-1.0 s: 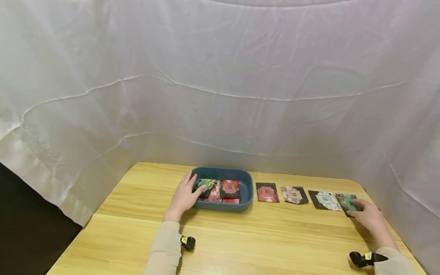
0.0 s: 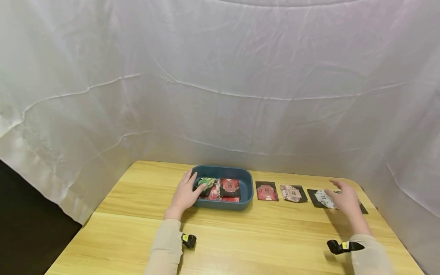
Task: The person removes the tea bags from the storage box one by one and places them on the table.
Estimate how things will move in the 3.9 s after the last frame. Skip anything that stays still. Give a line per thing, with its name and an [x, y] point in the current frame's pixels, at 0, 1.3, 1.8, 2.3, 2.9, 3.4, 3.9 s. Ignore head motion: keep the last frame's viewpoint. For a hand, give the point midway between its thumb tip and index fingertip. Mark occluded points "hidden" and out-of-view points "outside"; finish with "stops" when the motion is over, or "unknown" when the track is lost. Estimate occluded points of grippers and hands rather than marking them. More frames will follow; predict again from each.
dark red and black tea bag: [230, 188] [230, 188] [230, 188] [227, 187] [227, 187] [231, 185] [240, 184]
right hand: [328, 184] [238, 174] [235, 179] [231, 185] [232, 180] [234, 181] [244, 178]

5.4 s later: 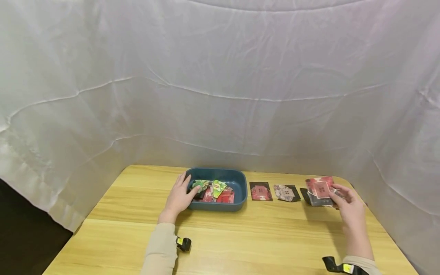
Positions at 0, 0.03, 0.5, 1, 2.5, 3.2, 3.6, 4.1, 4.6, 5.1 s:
dark red and black tea bag: [321, 191] [324, 192] [354, 207] [358, 221] [359, 226] stops
right hand: [331, 186] [333, 187] [365, 201] [370, 216] [354, 197] [298, 183] [262, 184] [233, 185] [227, 192] [227, 193]

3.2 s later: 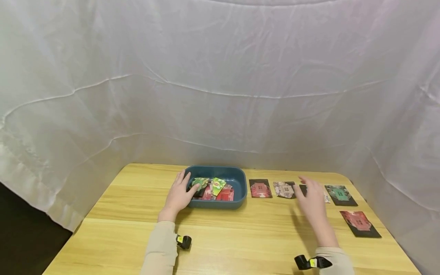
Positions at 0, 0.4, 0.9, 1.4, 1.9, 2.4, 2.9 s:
right hand: [298, 181] [262, 181] [232, 183] [226, 190] [227, 191] [228, 188] [233, 182]

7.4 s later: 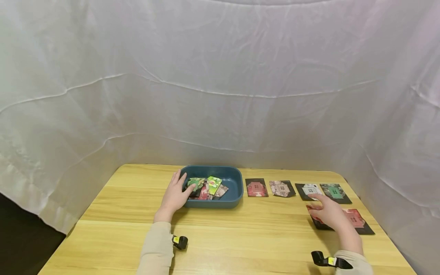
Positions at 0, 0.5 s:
right hand: [309, 203] [282, 194]

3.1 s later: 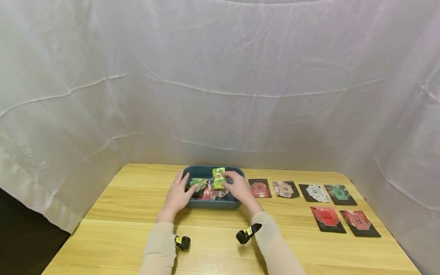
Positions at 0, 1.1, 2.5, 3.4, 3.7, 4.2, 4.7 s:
lime green Lipton tea bag: [219, 178] [252, 180] [297, 208] [293, 213] stops
right hand: [223, 178] [259, 180] [302, 204] [301, 214] [302, 213] [288, 203] [265, 193]

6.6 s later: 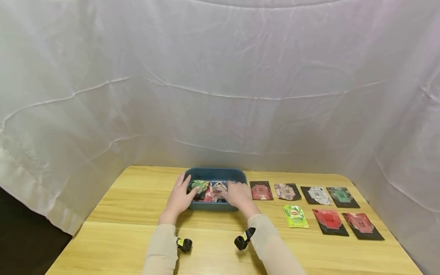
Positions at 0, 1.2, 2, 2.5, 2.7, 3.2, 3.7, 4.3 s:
pale pink floral tea bag: [220, 189] [220, 184] [224, 176] [234, 172] [243, 172] [261, 183] [268, 204] [265, 215]
right hand: [225, 188] [225, 186] [229, 176] [240, 173] [250, 172] [271, 182] [278, 198] [270, 206]

